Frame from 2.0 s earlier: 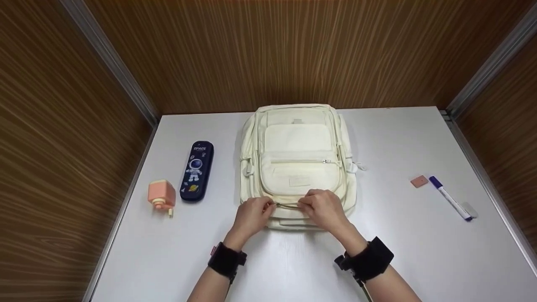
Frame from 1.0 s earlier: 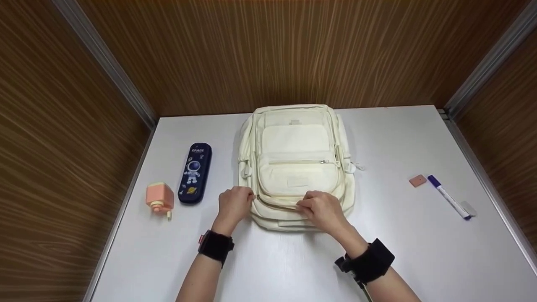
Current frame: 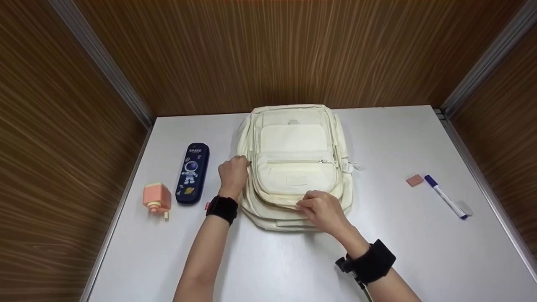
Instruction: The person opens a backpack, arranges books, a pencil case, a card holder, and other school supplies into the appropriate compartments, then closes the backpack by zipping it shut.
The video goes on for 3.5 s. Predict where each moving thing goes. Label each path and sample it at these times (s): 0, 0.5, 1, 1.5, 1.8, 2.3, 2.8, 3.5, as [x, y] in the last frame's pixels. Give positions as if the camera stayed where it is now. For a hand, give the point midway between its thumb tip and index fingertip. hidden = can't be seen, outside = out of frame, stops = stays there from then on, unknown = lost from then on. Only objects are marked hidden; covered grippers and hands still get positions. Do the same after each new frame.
left hand: [250, 163] [249, 155] [273, 161] [281, 191] [281, 188] [274, 178] [275, 163] [236, 161]
right hand: [301, 204] [301, 205] [300, 201] [299, 199] [301, 197] [328, 180] [330, 159] [331, 142]

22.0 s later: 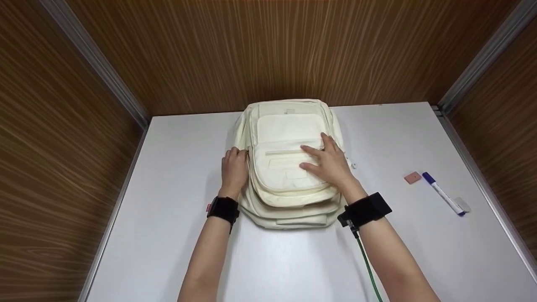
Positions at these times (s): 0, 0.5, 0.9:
left hand: [252, 151] [252, 159] [254, 170]

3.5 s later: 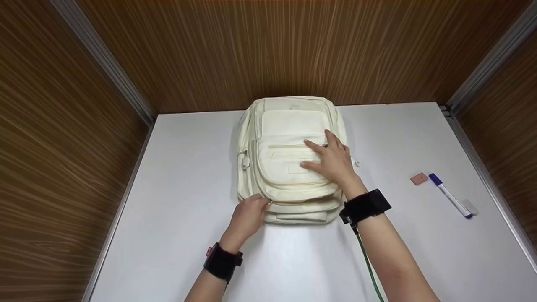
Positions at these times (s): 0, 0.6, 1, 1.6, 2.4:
left hand: [275, 203] [293, 205] [286, 200] [288, 201] [286, 196]

